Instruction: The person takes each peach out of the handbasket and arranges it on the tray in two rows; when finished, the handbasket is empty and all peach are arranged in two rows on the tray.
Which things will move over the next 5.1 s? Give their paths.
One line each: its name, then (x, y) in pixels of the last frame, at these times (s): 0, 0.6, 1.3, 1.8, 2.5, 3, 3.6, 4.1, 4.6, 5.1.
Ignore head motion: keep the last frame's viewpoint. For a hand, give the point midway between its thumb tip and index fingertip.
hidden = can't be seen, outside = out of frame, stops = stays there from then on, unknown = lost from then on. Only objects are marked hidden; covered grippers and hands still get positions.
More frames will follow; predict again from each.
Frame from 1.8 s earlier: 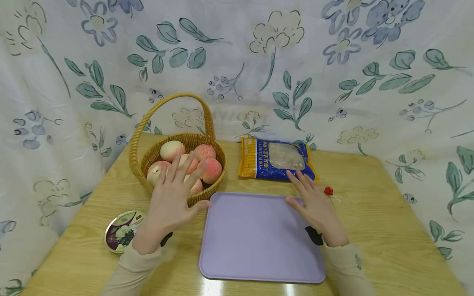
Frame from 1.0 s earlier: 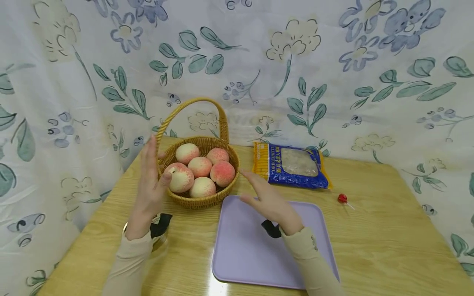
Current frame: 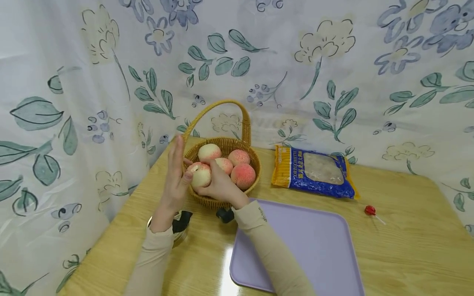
pink and cream peach: (199, 176) (258, 186) (261, 206) (258, 207) stops
pink and cream peach: (243, 176) (243, 176) (243, 176) (243, 176) (243, 176) (243, 176) (240, 177) (238, 176) (254, 173) (284, 187)
right hand: (193, 175) (251, 183) (254, 203) (254, 203) (251, 184) (238, 164) (228, 175) (228, 175) (244, 167) (272, 182)

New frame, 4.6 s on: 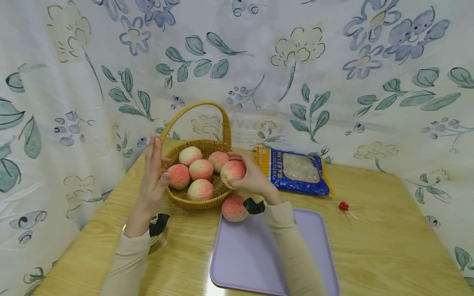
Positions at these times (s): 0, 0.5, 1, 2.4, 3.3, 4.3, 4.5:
pink and cream peach: (233, 173) (263, 187) (266, 209) stops
pink and cream peach: (200, 191) (200, 191) (200, 191) (200, 191) (201, 191) (226, 175) (251, 175)
right hand: (224, 168) (252, 182) (257, 199) (234, 176) (192, 184) (214, 170) (241, 169)

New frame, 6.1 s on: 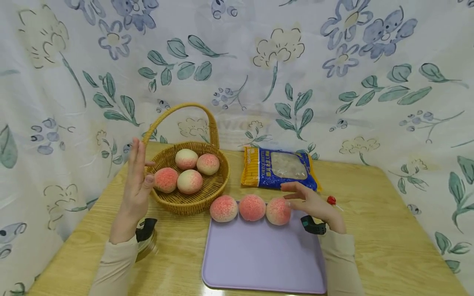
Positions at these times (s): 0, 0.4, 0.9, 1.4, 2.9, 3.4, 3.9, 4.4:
pink and cream peach: (190, 182) (190, 182) (190, 182) (186, 181) (252, 178) (305, 192) (306, 210) (305, 210)
right hand: (278, 195) (256, 181) (200, 168) (179, 172) (245, 175) (296, 189) (299, 204) (297, 205)

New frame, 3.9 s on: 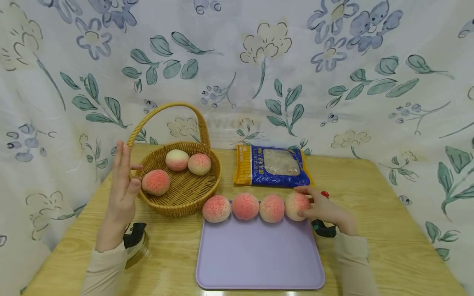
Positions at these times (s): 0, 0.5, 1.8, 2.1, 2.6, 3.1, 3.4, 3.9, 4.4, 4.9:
pink and cream peach: (156, 183) (156, 183) (156, 183) (156, 183) (156, 183) (152, 185) (154, 179) (186, 169) (211, 203) (207, 235)
right hand: (292, 201) (289, 202) (223, 165) (181, 162) (146, 165) (139, 186) (141, 174) (178, 166) (202, 202) (199, 238)

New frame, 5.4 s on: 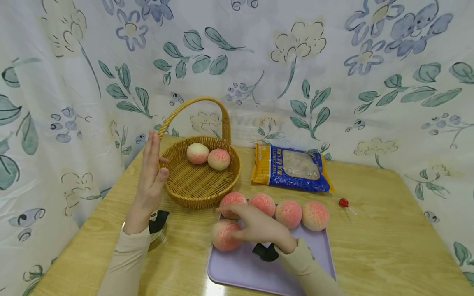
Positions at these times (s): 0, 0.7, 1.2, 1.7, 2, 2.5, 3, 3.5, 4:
pink and cream peach: (197, 153) (197, 153) (197, 153) (193, 154) (182, 164) (187, 156) (225, 165) (258, 215) (259, 235)
right hand: (216, 222) (210, 147) (190, 141) (180, 152) (172, 162) (180, 150) (220, 154) (251, 199) (250, 220)

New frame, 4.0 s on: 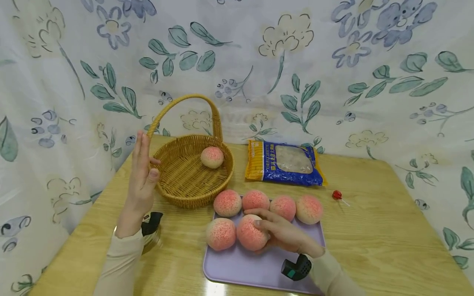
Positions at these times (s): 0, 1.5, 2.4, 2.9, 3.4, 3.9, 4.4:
pink and cream peach: (212, 157) (212, 157) (204, 161) (202, 162) (218, 167) (255, 197) (285, 229)
right hand: (243, 218) (226, 150) (196, 153) (195, 153) (212, 157) (249, 187) (274, 218)

